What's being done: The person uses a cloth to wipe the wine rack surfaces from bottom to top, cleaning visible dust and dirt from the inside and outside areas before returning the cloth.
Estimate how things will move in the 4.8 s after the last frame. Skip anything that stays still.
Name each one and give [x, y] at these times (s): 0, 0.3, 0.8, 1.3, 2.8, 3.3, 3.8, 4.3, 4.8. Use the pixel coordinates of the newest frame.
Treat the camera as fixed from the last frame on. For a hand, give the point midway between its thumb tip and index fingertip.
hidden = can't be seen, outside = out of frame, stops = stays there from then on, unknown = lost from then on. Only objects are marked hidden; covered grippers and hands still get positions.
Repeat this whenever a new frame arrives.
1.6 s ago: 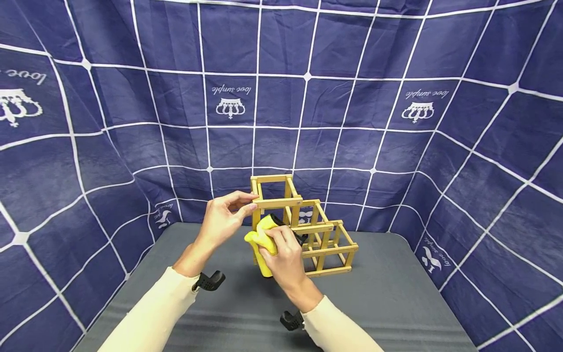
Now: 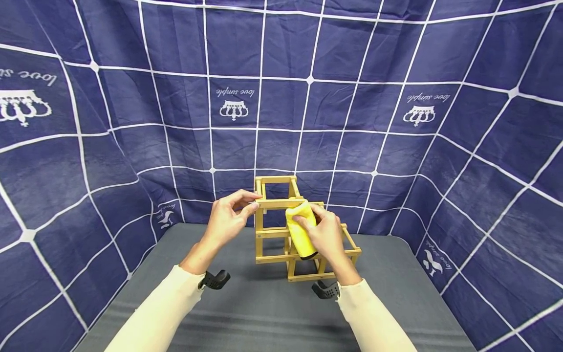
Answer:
yellow cleaning cloth: [302, 229] [303, 234] [303, 226] [298, 233] [267, 236] [298, 225] [276, 202] [273, 204] [293, 201]
right hand: [293, 213] [293, 223] [297, 212] [301, 220] [268, 222] [302, 213] [270, 197] [260, 206] [286, 205]

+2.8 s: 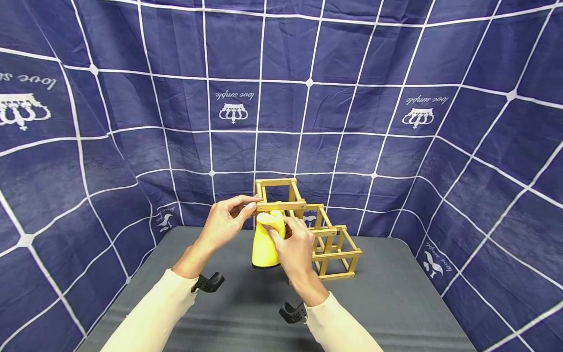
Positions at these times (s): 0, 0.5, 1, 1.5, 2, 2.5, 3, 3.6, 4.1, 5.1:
yellow cleaning cloth: [267, 239] [299, 227] [276, 205] [274, 206] [293, 203] [280, 204] [293, 200] [309, 234] [348, 250] [354, 304]
right hand: [268, 224] [302, 216] [271, 200] [260, 208] [286, 207] [266, 207] [286, 204] [309, 241] [355, 246] [344, 314]

